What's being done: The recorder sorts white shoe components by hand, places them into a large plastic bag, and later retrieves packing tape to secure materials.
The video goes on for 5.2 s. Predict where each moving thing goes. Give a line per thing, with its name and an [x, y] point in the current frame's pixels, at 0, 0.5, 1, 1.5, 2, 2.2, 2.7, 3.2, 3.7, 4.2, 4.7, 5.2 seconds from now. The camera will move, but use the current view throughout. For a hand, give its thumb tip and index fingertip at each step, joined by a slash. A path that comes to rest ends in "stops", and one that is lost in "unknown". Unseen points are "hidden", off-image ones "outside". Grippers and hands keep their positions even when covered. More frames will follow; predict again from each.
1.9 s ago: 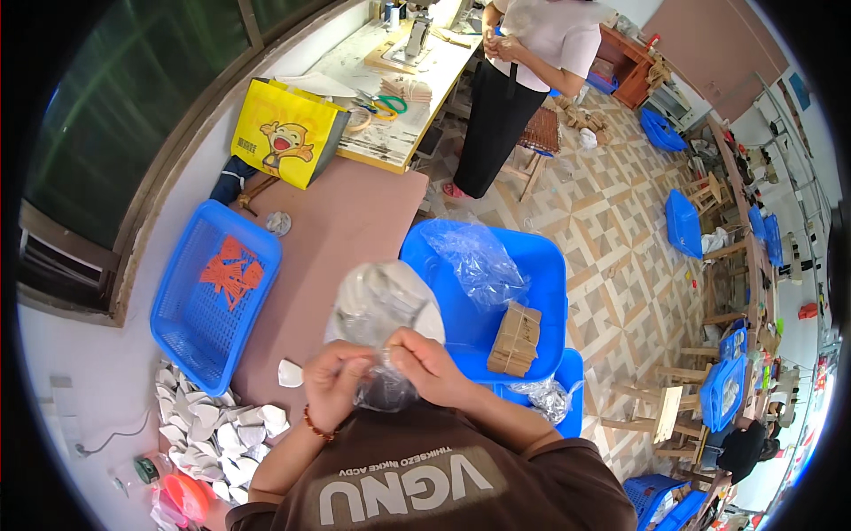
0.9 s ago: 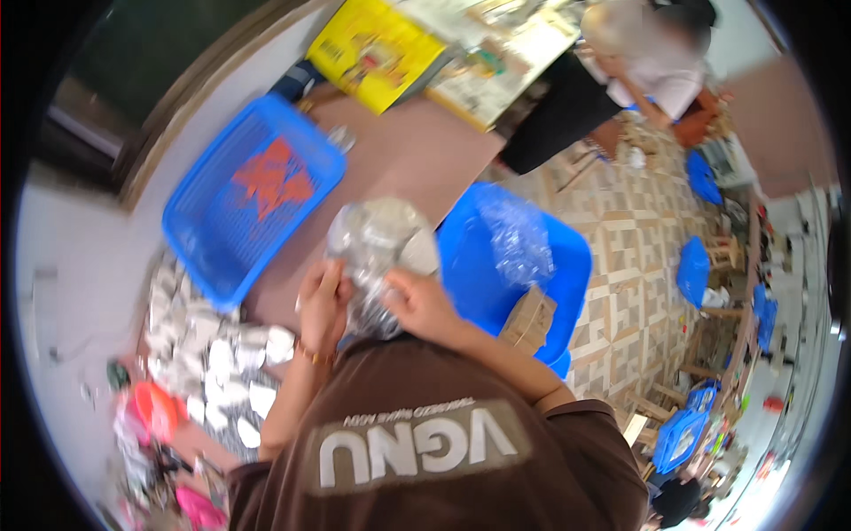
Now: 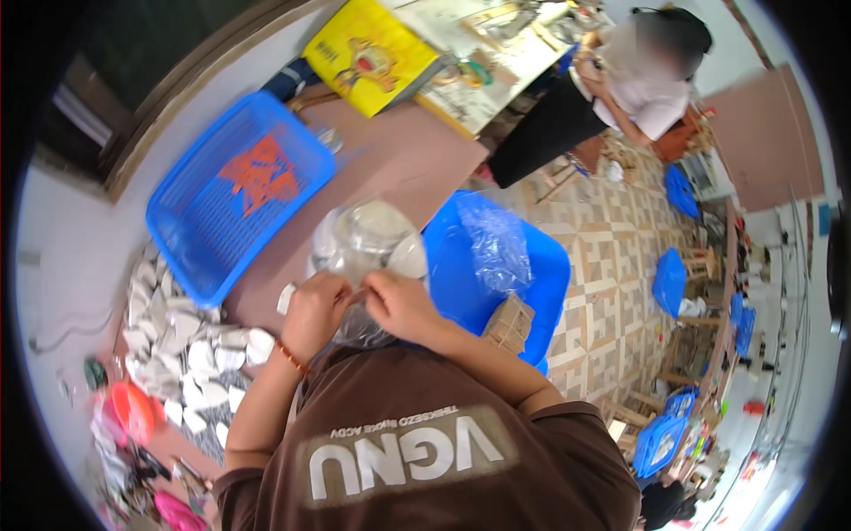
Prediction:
clear plastic bag of white shoe pieces: [368, 255] [371, 256] [365, 257] [369, 258] [367, 264] [371, 264] [368, 264] [363, 264] [359, 262] [346, 273] stops
small stack of white shoe pieces: hidden hidden hidden hidden hidden hidden hidden hidden hidden [273, 333] [285, 330] [293, 332]
left hand: [352, 299]/[343, 294] [341, 297]/[336, 288] [336, 306]/[333, 303] [335, 302]/[339, 299] [308, 274]/[308, 265] [318, 278]/[306, 261] [352, 359]/[339, 350] [356, 332]/[353, 293] [352, 317]/[336, 291] [279, 343]/[275, 332] [291, 340]/[283, 329] [301, 341]/[292, 336]
right hand: [369, 294]/[369, 287] [372, 286]/[376, 281] [367, 283]/[368, 280] [374, 309]/[386, 291] [422, 312]/[435, 306] [443, 314]/[451, 297] [415, 331]/[412, 310] [400, 321]/[392, 281] [398, 326]/[398, 314] [350, 313]/[345, 297] stops

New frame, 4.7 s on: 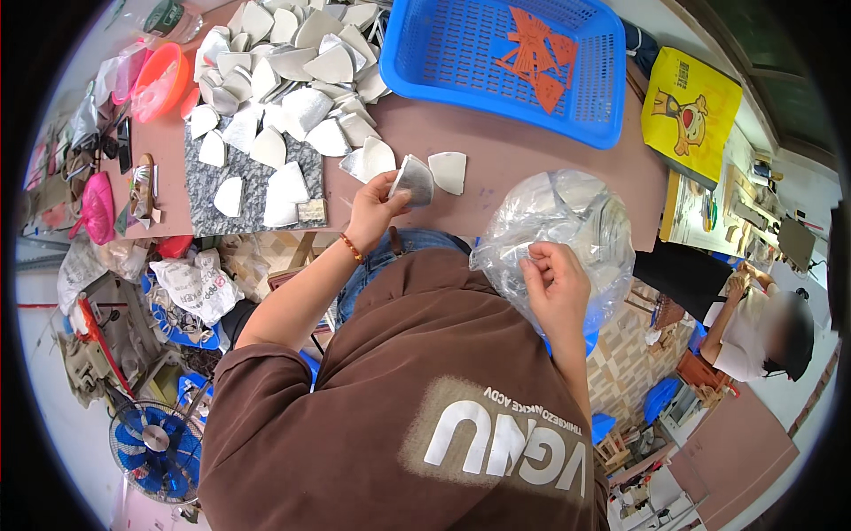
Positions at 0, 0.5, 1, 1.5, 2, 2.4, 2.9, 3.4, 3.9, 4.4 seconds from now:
clear plastic bag of white shoe pieces: [556, 236] [556, 238] [556, 239] [558, 244] [610, 264] [601, 351] [527, 302] [508, 306] [511, 296] [511, 296]
small stack of white shoe pieces: [414, 181] [416, 190] [411, 192] [417, 188] [410, 192] [413, 199] [416, 208] [418, 205] [418, 164] [418, 164]
left hand: [407, 194]/[408, 175] [413, 204]/[405, 188] [406, 203]/[398, 191] [411, 202]/[409, 183] [398, 207]/[398, 183] [399, 202]/[401, 186] [403, 207]/[404, 189] [412, 209]/[405, 194] [388, 275]/[382, 247] [360, 304]/[353, 299]
right hand: [528, 262]/[535, 253] [528, 261]/[536, 254] [529, 266]/[537, 260] [539, 314]/[547, 304] [682, 370]/[673, 369] [685, 422]/[672, 419] [543, 311]/[538, 311] [530, 319]/[536, 317] [455, 295]/[454, 288] [443, 293]/[450, 286]

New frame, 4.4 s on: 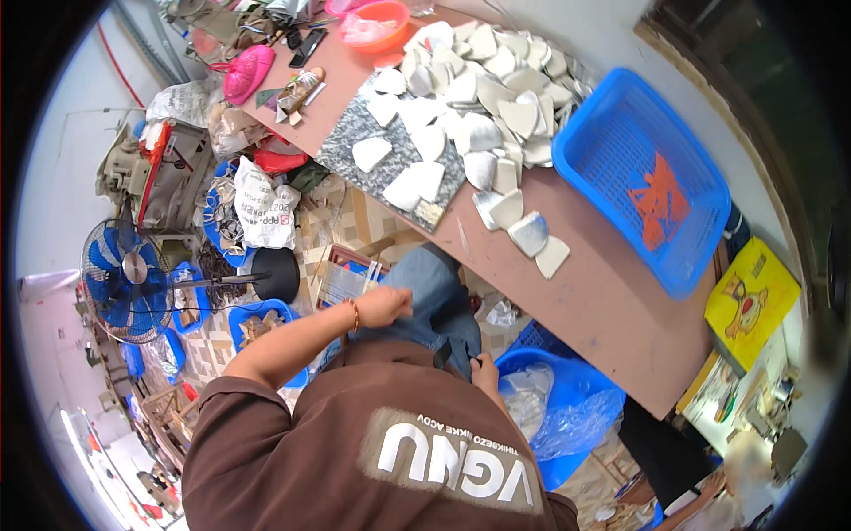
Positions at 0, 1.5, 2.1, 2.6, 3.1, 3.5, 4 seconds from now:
left hand: [407, 314]/[404, 307] [418, 291]/[416, 286] [441, 296]/[439, 292] [457, 302]/[458, 296] [465, 304]/[469, 296] [438, 355]/[445, 347] [393, 410]/[399, 407]
right hand: [469, 360]/[478, 358] [482, 363]/[471, 363] [487, 382]/[476, 382] [448, 385]/[453, 380] [439, 438]/[442, 451] [327, 365]/[323, 354] [281, 372]/[284, 364]

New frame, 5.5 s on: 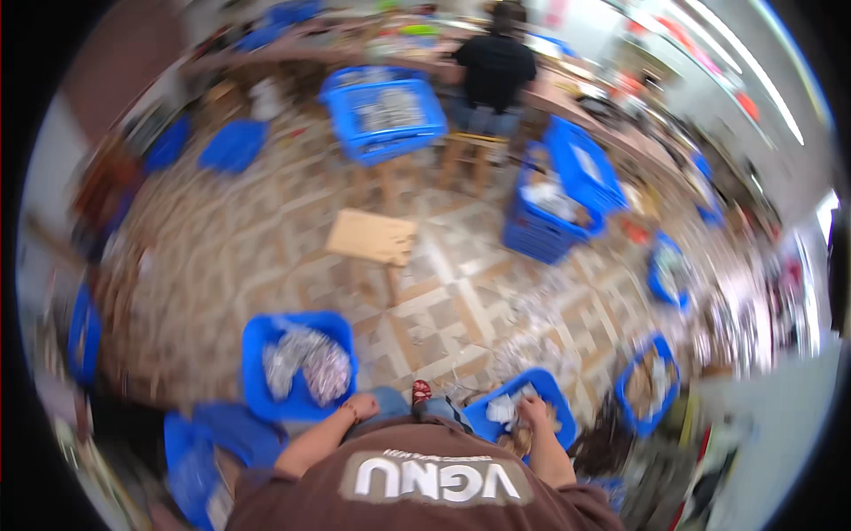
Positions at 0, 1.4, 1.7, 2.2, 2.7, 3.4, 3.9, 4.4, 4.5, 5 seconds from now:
left hand: [377, 409]/[374, 411] [308, 330]/[311, 336] [229, 237]/[240, 237] [168, 193]/[178, 178] [164, 171]/[172, 157] [149, 150]/[156, 140] [149, 132]/[154, 123] [131, 145]/[135, 138] [126, 146]/[131, 139] [110, 152]/[113, 146]
right hand: [520, 402]/[519, 403] [351, 250]/[353, 253] [237, 236]/[235, 237] [185, 185]/[182, 181] [179, 171]/[173, 165] [158, 150]/[155, 146] [155, 130]/[154, 127] [140, 136]/[136, 136] [135, 138]/[132, 138] [115, 145]/[113, 144]

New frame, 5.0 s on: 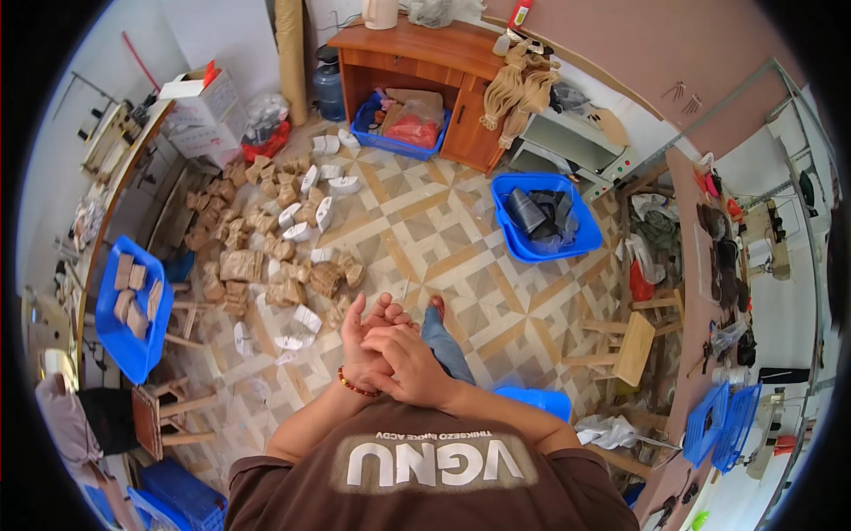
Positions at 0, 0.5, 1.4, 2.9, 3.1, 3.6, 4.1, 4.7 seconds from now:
red plastic bag: [211, 73] [211, 73] [211, 73] [193, 80] [187, 82] [208, 94] [211, 88] [210, 86]
left hand: [361, 296]/[385, 300] [335, 159]/[357, 151] [236, 107]/[248, 97] [209, 104]/[188, 115] [195, 116]/[187, 120] [199, 117]/[194, 123] [216, 123]/[215, 127] [221, 130]/[220, 134]
right hand: [366, 377]/[371, 349] [363, 199]/[356, 174] [273, 98]/[263, 94] [192, 89]/[186, 91] [184, 90]/[180, 92] [236, 83]/[234, 87] [219, 78]/[214, 73] [215, 141]/[217, 145]

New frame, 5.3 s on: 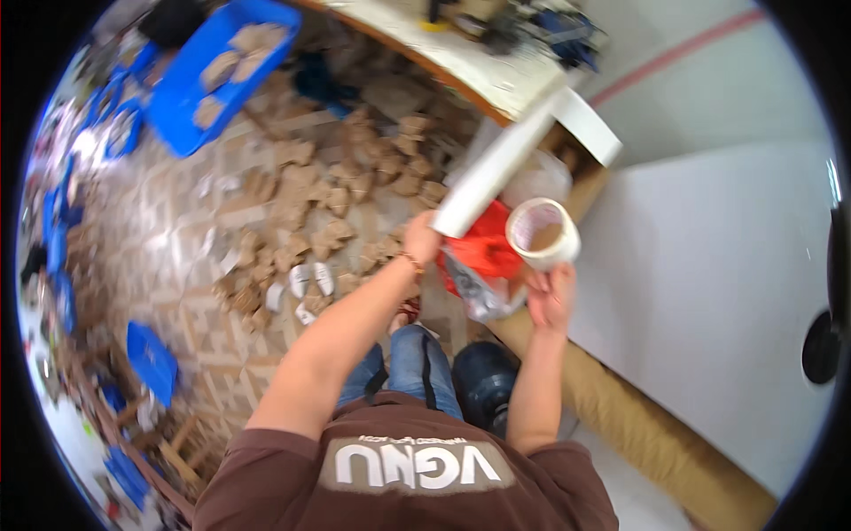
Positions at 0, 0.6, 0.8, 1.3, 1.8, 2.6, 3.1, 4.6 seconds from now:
white cardboard box: [521, 179] [401, 268] [401, 268] [401, 268] hidden hidden hidden hidden
wide white tape roll: [544, 234] [301, 325] [236, 369] [189, 456] [153, 453] [80, 341] [59, 279] [53, 167]
thin tape roll: hidden [312, 319] [242, 365] [186, 448] [134, 389] [72, 298] [65, 233] [56, 159]
left hand: [444, 223]/[448, 220] [320, 365]/[312, 332] [253, 395]/[246, 376] [197, 456]/[192, 447] [154, 451]/[153, 447] [81, 338]/[82, 336] [59, 277]/[60, 275] [53, 163]/[55, 162]
right hand: [559, 267]/[557, 262] [319, 336]/[320, 332] [250, 376]/[248, 374] [183, 447]/[188, 450] [130, 382]/[134, 386] [70, 284]/[68, 288] [64, 222]/[63, 227] [58, 151]/[57, 153]

